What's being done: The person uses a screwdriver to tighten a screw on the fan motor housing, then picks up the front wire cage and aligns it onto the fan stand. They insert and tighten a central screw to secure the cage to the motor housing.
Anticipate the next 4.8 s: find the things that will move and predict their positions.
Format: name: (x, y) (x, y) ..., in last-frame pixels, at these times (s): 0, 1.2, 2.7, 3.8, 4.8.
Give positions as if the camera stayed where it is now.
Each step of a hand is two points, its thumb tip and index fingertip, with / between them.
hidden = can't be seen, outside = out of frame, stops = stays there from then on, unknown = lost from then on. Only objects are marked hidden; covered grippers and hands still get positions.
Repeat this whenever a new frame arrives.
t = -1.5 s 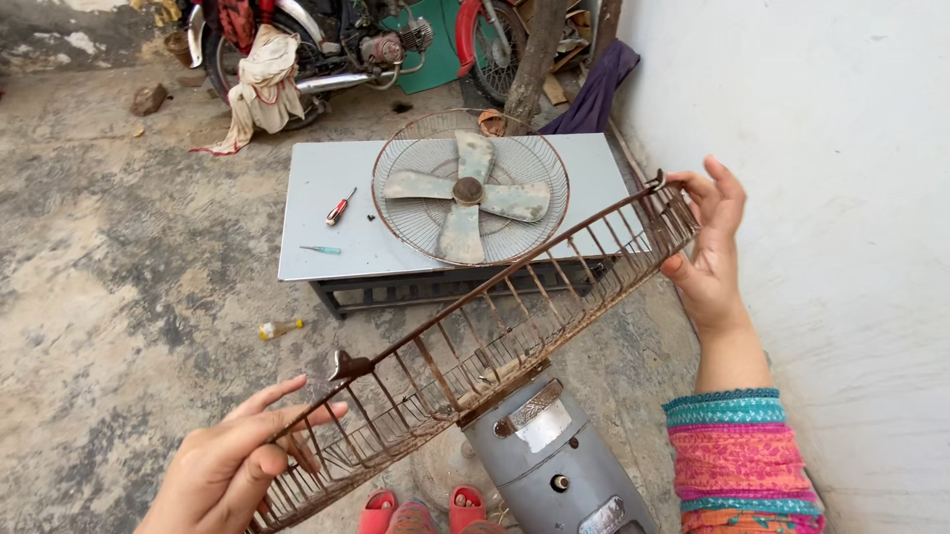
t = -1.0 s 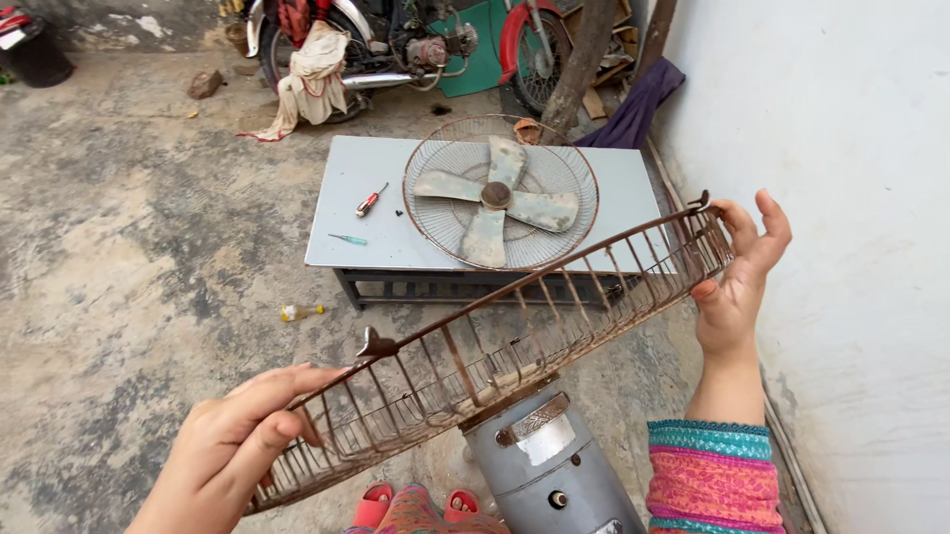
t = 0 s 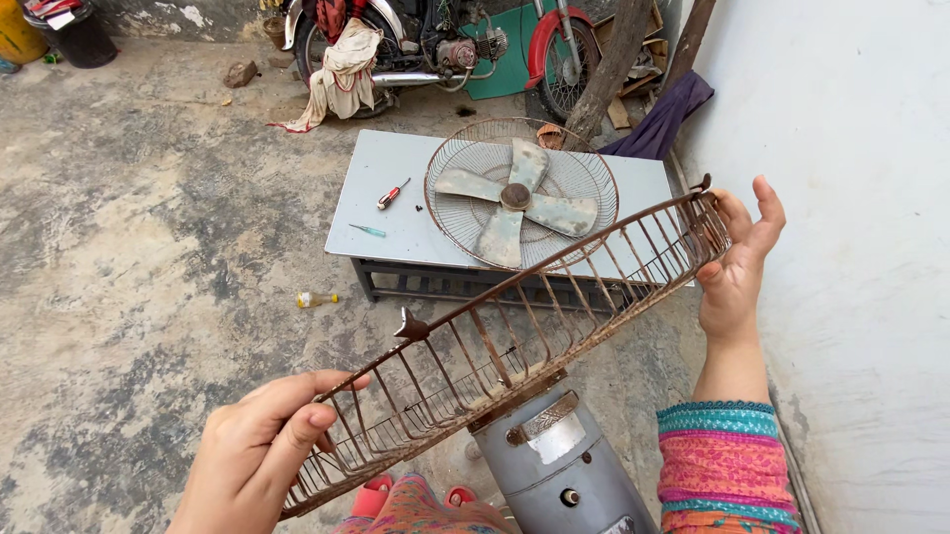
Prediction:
left hand: (324, 407)/(339, 382) (340, 419)/(322, 374) (316, 355)/(341, 367) (256, 395)/(293, 380) (290, 382)/(291, 368)
right hand: (709, 275)/(757, 189) (704, 292)/(749, 209) (689, 268)/(706, 199) (679, 294)/(708, 216) (674, 274)/(706, 202)

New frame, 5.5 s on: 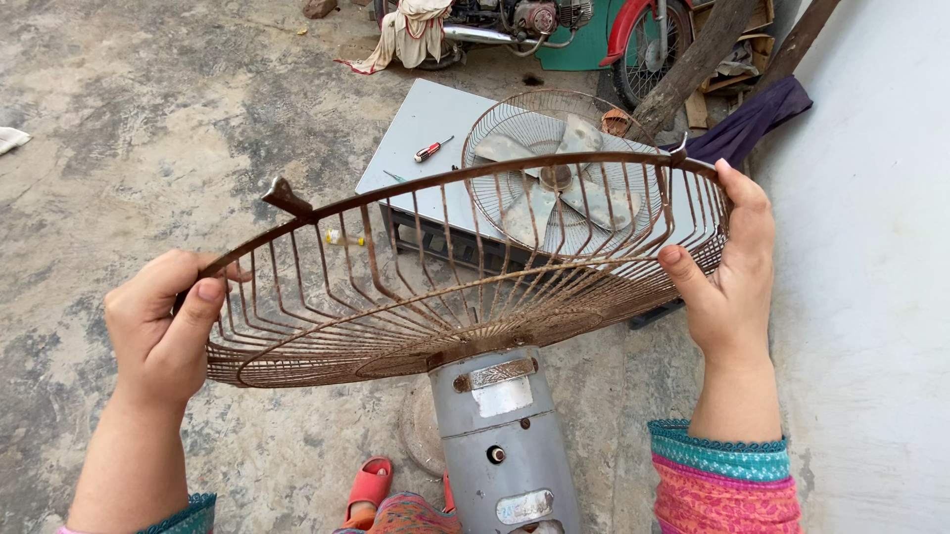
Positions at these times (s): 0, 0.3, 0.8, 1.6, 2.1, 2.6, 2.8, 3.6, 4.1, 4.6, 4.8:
rusty wire fan cage with rim clips: (469, 276) (466, 273) (467, 274) (482, 275) (496, 282) (518, 283) (521, 281) (517, 291) (513, 266) (564, 326) (564, 326)
left hand: (221, 277)/(231, 276) (213, 274)/(230, 281) (219, 278)/(228, 267) (254, 303)/(243, 250) (259, 303)/(248, 240) (280, 320)/(266, 228) (272, 316)/(262, 219) (272, 337)/(232, 195) (253, 354)/(185, 218) (157, 350)/(145, 214) (93, 318)/(116, 196)
right hand: (658, 247)/(723, 171) (646, 247)/(716, 169) (653, 251)/(726, 167) (672, 243)/(736, 167) (679, 257)/(741, 180) (735, 224)/(764, 169) (721, 203)/(751, 159) (596, 355)/(697, 275) (461, 438)/(552, 361) (367, 456)/(494, 395) (214, 424)/(377, 418)

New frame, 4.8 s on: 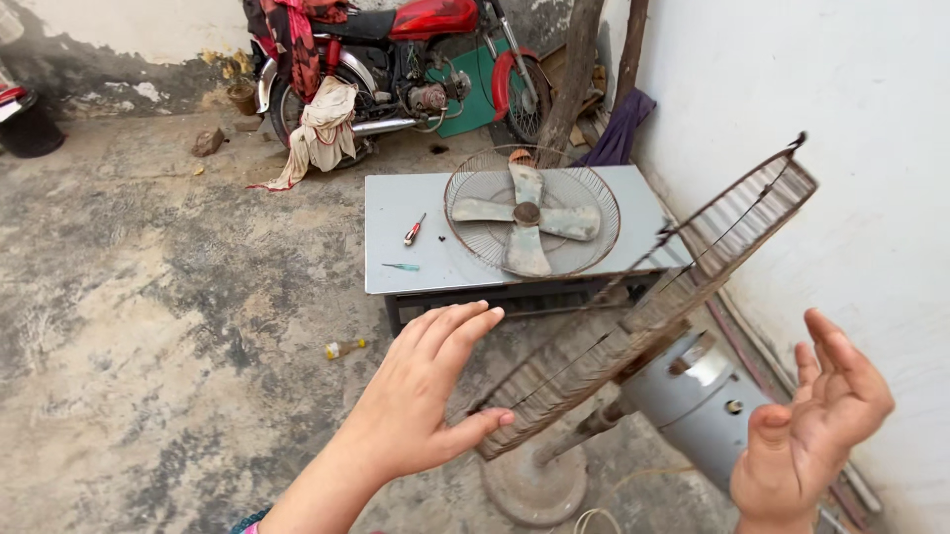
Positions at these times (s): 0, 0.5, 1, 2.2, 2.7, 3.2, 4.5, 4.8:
small dark screw: hidden hidden hidden hidden (426, 239) (425, 250) (390, 208) (388, 200)
left hand: (508, 416)/(492, 309) (363, 349)/(353, 272) (345, 251)/(330, 209) (366, 163)/(370, 142) (389, 194)/(390, 180) (375, 216)/(373, 206) (382, 208)/(380, 200) (384, 206)/(380, 196)
right hand: (765, 396)/(839, 345) (269, 318)/(297, 256) (403, 210)/(426, 186) (432, 210)/(446, 201) (425, 249)/(435, 239) (425, 258)/(433, 247) (393, 215)/(414, 210) (391, 206)/(408, 200)

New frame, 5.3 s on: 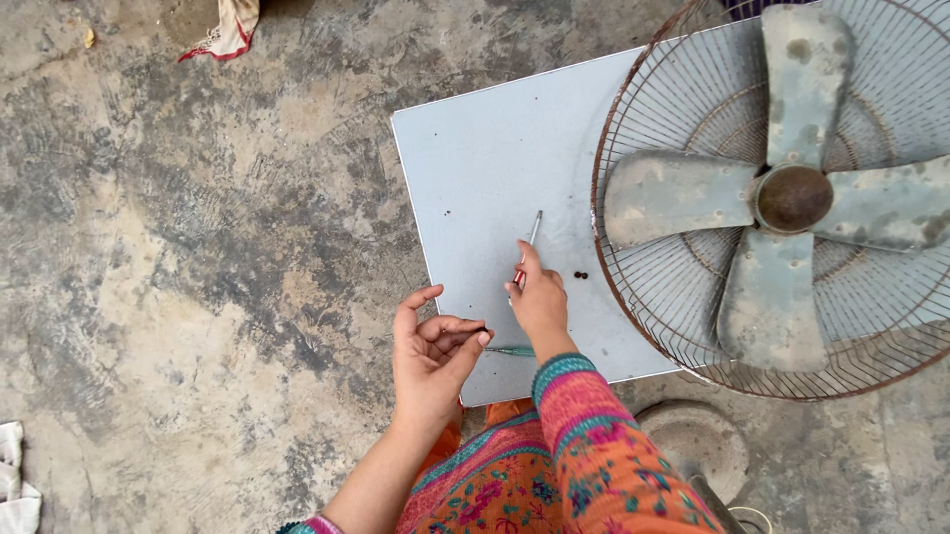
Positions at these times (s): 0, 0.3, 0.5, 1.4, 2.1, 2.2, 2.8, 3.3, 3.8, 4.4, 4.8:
stars-and-stripes screwdriver: (527, 257) (529, 263) (542, 276) outside outside outside outside hidden outside outside outside
small dark screw: (488, 331) (471, 338) (476, 353) outside hidden hidden hidden hidden hidden hidden hidden
left hand: (481, 339)/(442, 291) (463, 346)/(410, 295) (469, 359)/(412, 301) outside unknown
right hand: (510, 288)/(522, 244) (520, 301)/(524, 258) (549, 301)/(573, 265) unknown

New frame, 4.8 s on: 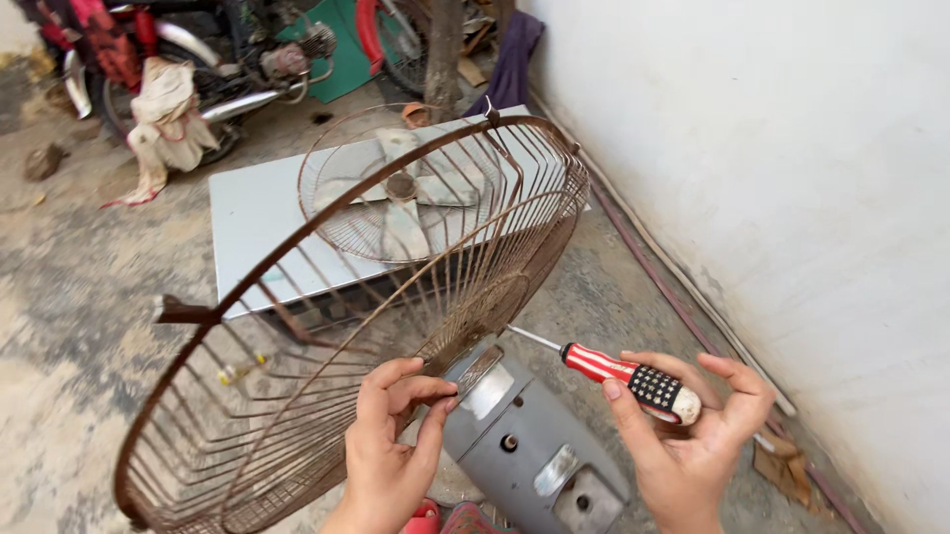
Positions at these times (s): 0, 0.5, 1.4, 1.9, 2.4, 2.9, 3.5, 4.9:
rusty wire fan cage with rim clips: (371, 319) (371, 319) (371, 319) (361, 343) (353, 346) (340, 351) (327, 358) (295, 373)
stars-and-stripes screwdriver: (603, 368) (589, 332) (579, 89) (507, 129) (514, 134) (507, 137) (501, 136) (491, 139)
small dark screw: (456, 395) (465, 370) (454, 368) (450, 370) hidden hidden hidden hidden
left hand: (443, 404)/(413, 362) (473, 367)/(464, 344) (467, 365)/(457, 352) (461, 362)/(453, 346) (454, 381)/(454, 351) (450, 380)/(455, 347) (460, 371)/(462, 334) (456, 363)/(449, 348)
right hand: (617, 390)/(702, 364) (605, 341)/(653, 295) (530, 106)/(573, 43) (476, 165)/(461, 81) (481, 167)/(482, 85) (479, 166)/(472, 82) (477, 166)/(478, 86) (472, 164)/(478, 105)

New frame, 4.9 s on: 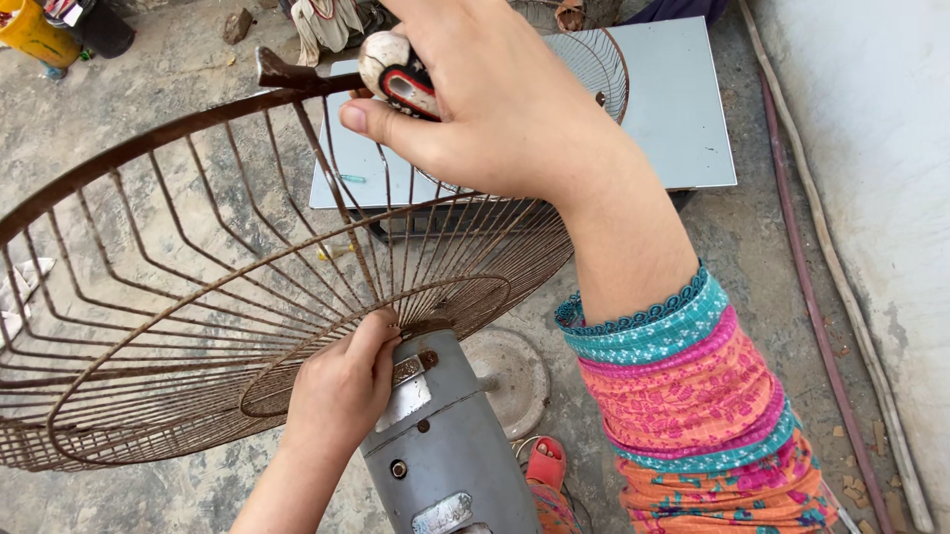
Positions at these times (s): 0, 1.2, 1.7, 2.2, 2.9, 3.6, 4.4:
rusty wire fan cage with rim clips: (282, 282) (293, 292) (320, 254) stops
stars-and-stripes screwdriver: (398, 77) (385, 83) (512, 72) (736, 368) outside (745, 490) (603, 353)
left hand: (392, 341)/(389, 323) (401, 340)/(392, 333) (441, 405)/(436, 394) (489, 477)/(499, 454) outside/(637, 493) (749, 489)/(761, 444) (511, 365)/(505, 348)
right hand: (359, 115)/(370, 15) (358, 126)/(388, 54) (457, 109)/(478, 45) (675, 346)/(743, 285) outside (757, 522)/(752, 440) (597, 363)/(617, 344)

